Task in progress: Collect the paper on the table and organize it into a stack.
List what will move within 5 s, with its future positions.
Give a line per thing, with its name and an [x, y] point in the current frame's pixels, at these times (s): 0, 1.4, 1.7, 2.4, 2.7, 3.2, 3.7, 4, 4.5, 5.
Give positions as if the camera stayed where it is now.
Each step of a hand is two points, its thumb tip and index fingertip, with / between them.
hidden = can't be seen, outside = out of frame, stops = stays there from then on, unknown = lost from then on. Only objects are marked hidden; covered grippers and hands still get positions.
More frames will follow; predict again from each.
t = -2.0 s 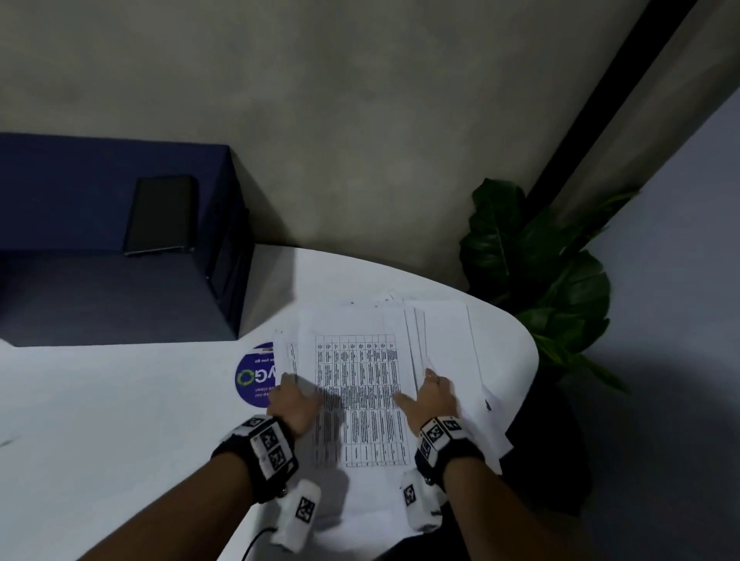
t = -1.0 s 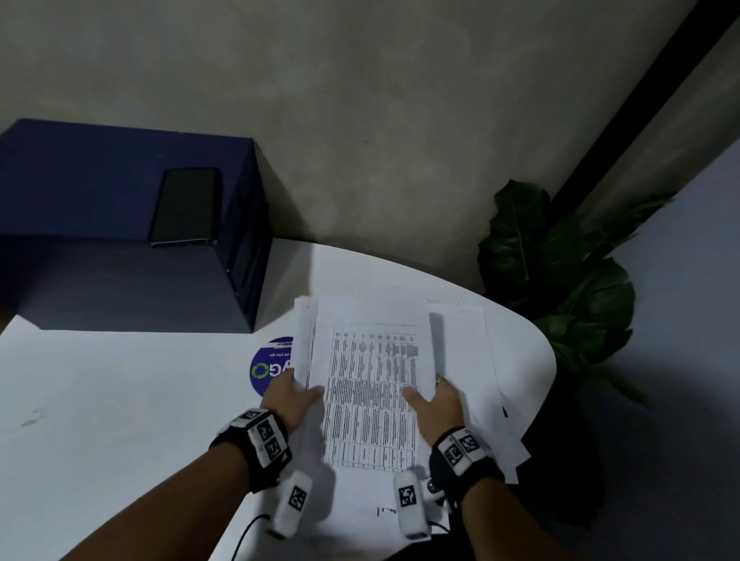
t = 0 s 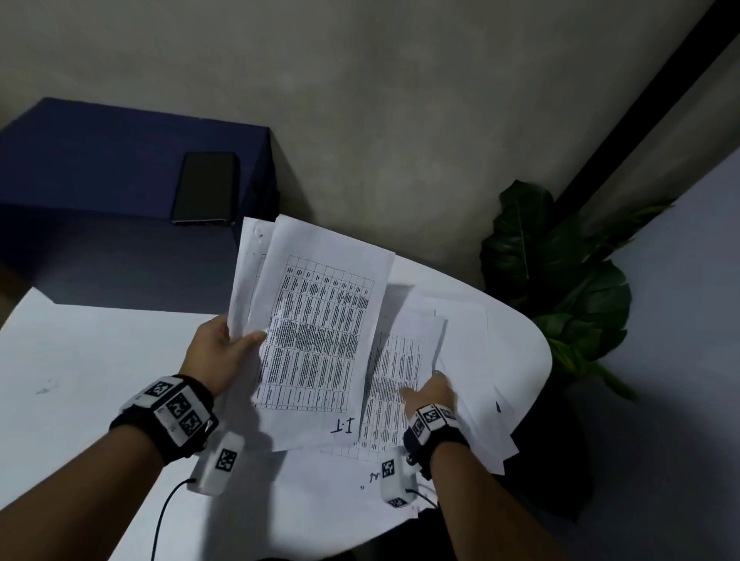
stack of printed papers: [312, 335] [336, 376] [353, 286] [317, 265] [298, 255] [290, 253] [281, 264] [275, 263] [304, 378] [323, 394]
printed sheets marked IT: hidden hidden hidden [454, 375] [446, 375] [420, 383] [389, 417] [376, 421] [469, 306] hidden
left hand: [261, 330]/[251, 337] [296, 364]/[285, 340] [278, 298]/[277, 285] [275, 294]/[273, 289] [271, 296]/[266, 286] [262, 294]/[260, 289] [250, 305]/[249, 307] [244, 303]/[242, 305] [270, 378]/[253, 389] [266, 341]/[261, 364]
right hand: [406, 388]/[433, 381] [381, 379]/[411, 361] [401, 317]/[409, 301] [437, 392]/[506, 421] [463, 390]/[513, 422] [453, 366]/[456, 364] [400, 384]/[430, 351] [378, 396]/[432, 366] [487, 316]/[503, 317] [362, 358]/[394, 360]

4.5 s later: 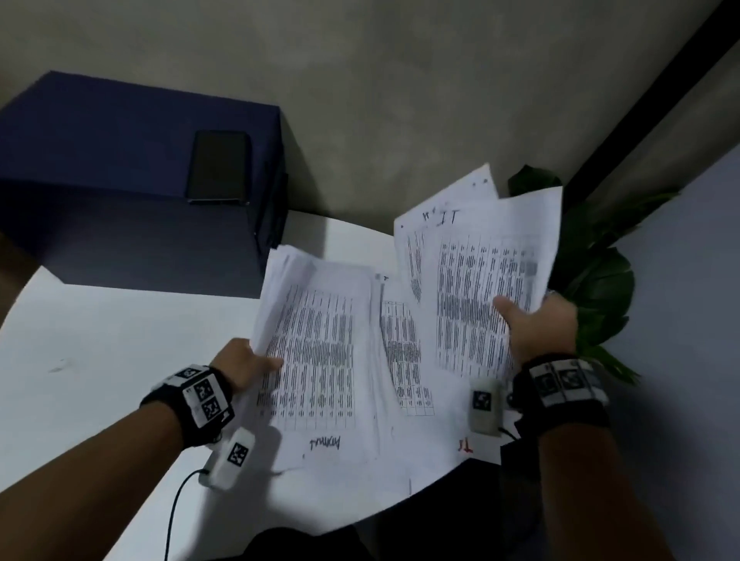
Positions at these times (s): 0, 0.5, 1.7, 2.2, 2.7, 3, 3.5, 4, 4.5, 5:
stack of printed papers: [314, 359] [333, 374] [306, 367] [314, 370] [299, 388] [309, 386] [335, 383] [313, 351] [307, 351] [304, 352]
printed sheets marked I.T: hidden [419, 332] [407, 351] [487, 249] [372, 337] [371, 342] hidden hidden hidden hidden
sheets marked TASK LIST: hidden hidden hidden [426, 439] [426, 439] [426, 439] [426, 439] [431, 341] [416, 335] [411, 328]
left hand: [282, 358]/[265, 368] [278, 322]/[271, 345] [261, 361]/[251, 343] [276, 364]/[269, 345] [261, 325]/[267, 342] [284, 350]/[267, 324] [296, 351]/[288, 345] [269, 346]/[269, 323] [264, 345]/[263, 323] [261, 346]/[260, 326]
right hand: [498, 299]/[513, 300] [372, 340]/[402, 343] [409, 377]/[443, 373] [506, 281]/[524, 255] [393, 351]/[425, 345] [397, 354]/[422, 347] [378, 371]/[399, 367] [441, 369]/[446, 362] [401, 368]/[450, 356] [411, 353]/[424, 354]

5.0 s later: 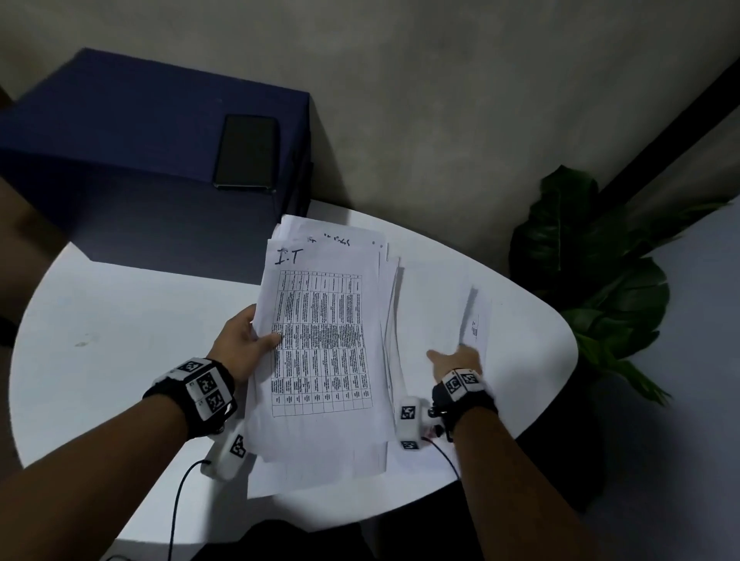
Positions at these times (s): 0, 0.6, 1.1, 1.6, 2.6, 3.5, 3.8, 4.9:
stack of printed papers: [321, 345] [296, 362] [332, 364] [329, 365] [338, 371] [368, 273] [391, 227] [326, 299]
sheets marked TASK LIST: [434, 330] [383, 324] hidden hidden hidden hidden hidden hidden
printed sheets marked ADMIN: hidden hidden [429, 353] [433, 351] [503, 267] hidden hidden hidden
printed sheets marked ADMIN: hidden hidden hidden hidden hidden [390, 447] [390, 447] [439, 345]
left hand: [279, 336]/[279, 316] [288, 319]/[292, 335] [287, 356]/[280, 344] [283, 357]/[277, 345] [297, 365]/[293, 339] [306, 297]/[301, 271] [316, 276]/[306, 238] [285, 304]/[271, 320]
right hand: [429, 354]/[441, 356] [418, 333]/[435, 319] [432, 353]/[468, 337] [451, 354]/[476, 346] [551, 283]/[555, 286] [422, 301]/[428, 290] [434, 289]/[445, 273] [430, 381]/[459, 355]

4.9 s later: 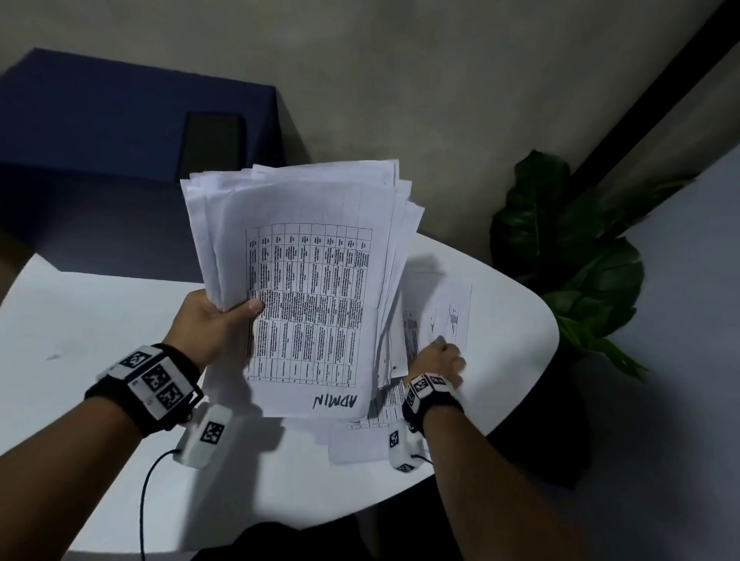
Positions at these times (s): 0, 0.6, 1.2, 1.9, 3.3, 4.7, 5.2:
stack of printed papers: [303, 295] [303, 331] [330, 369] [310, 364] [317, 366] [347, 285] [301, 284]
printed sheets marked ADMIN: [422, 335] [443, 308] [362, 351] hidden hidden hidden hidden
printed table sheets: hidden hidden [442, 326] [407, 341] [351, 351] hidden hidden
printed sheets marked IT: hidden hidden hidden hidden hidden [363, 399] [397, 355]
left hand: [261, 302]/[247, 319] [263, 331]/[249, 348] [261, 320]/[269, 348] [273, 361]/[262, 353] [249, 312]/[260, 345] [297, 289]/[288, 267] [252, 282]/[250, 292]
right hand: [415, 372]/[443, 344] [462, 309]/[481, 309] [399, 342]/[420, 324] [412, 344]/[440, 346] [393, 350]/[414, 333] [396, 284]/[412, 268] [396, 355]/[454, 336]

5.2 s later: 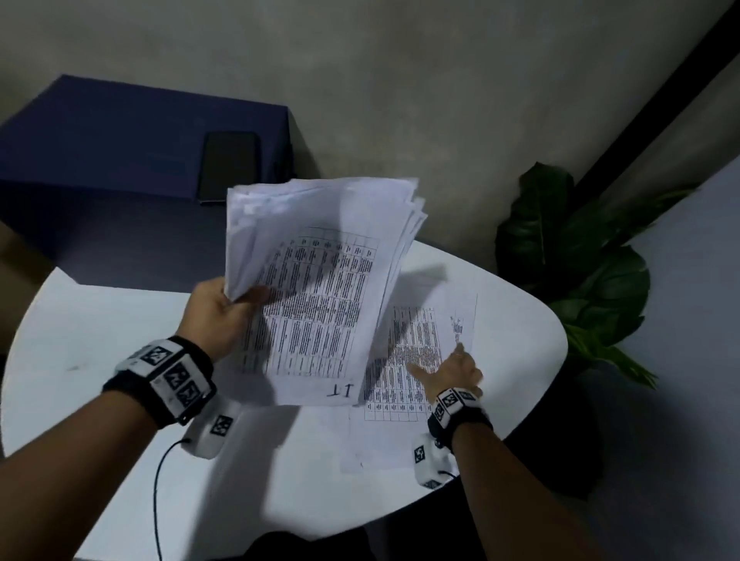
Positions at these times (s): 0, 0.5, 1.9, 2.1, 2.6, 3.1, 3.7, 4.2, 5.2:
stack of printed papers: [314, 295] [290, 331] [302, 380] [303, 380] [306, 381] [308, 390] [316, 383] [318, 384] [322, 383]
printed sheets marked IT: [407, 364] [431, 350] hidden hidden hidden hidden hidden hidden hidden
printed sheets marked I.T: hidden hidden [415, 344] [417, 348] [478, 283] [340, 365] hidden hidden hidden
printed sheets marked H.R: hidden hidden hidden hidden [414, 419] [414, 419] [405, 352] [407, 354] [339, 379]
left hand: [267, 294]/[265, 303] [248, 323]/[234, 344] [249, 376]/[240, 368] [251, 377]/[242, 368] [253, 379]/[244, 369] [243, 329]/[261, 356] [261, 372]/[247, 358] [261, 373]/[249, 361] [268, 332]/[262, 352]
right hand: [406, 364]/[463, 345] [437, 368]/[458, 369] [454, 348]/[461, 350] [443, 359]/[463, 353] [509, 300]/[516, 307] [378, 378]/[388, 347] [419, 361]/[442, 348] [430, 359]/[445, 343] [387, 352]/[391, 357]

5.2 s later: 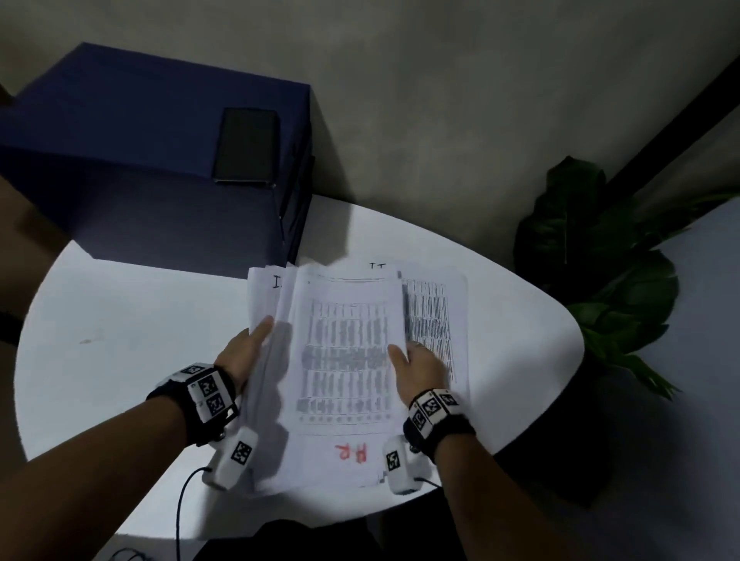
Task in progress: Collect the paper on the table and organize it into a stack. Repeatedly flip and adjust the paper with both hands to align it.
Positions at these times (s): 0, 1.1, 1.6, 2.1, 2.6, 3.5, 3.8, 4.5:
stack of printed papers: [330, 372] [333, 374] [328, 374] [340, 372] [353, 356] [369, 293] [358, 286] [350, 287]
printed sheets marked IT: [434, 318] [451, 329] [481, 273] hidden hidden hidden hidden hidden
left hand: [277, 318]/[270, 337] [284, 363]/[259, 340] [280, 363]/[261, 340] [296, 327]/[275, 335] [318, 291]/[289, 305] [307, 263]/[293, 231] [292, 237]/[284, 216] [299, 184]/[287, 185]
right hand: [397, 346]/[400, 351] [488, 348]/[501, 344] [520, 305]/[525, 310] [396, 365]/[419, 342] [400, 335]/[420, 307] [422, 280]/[442, 264] [424, 272]/[449, 248] [445, 230]/[447, 231]

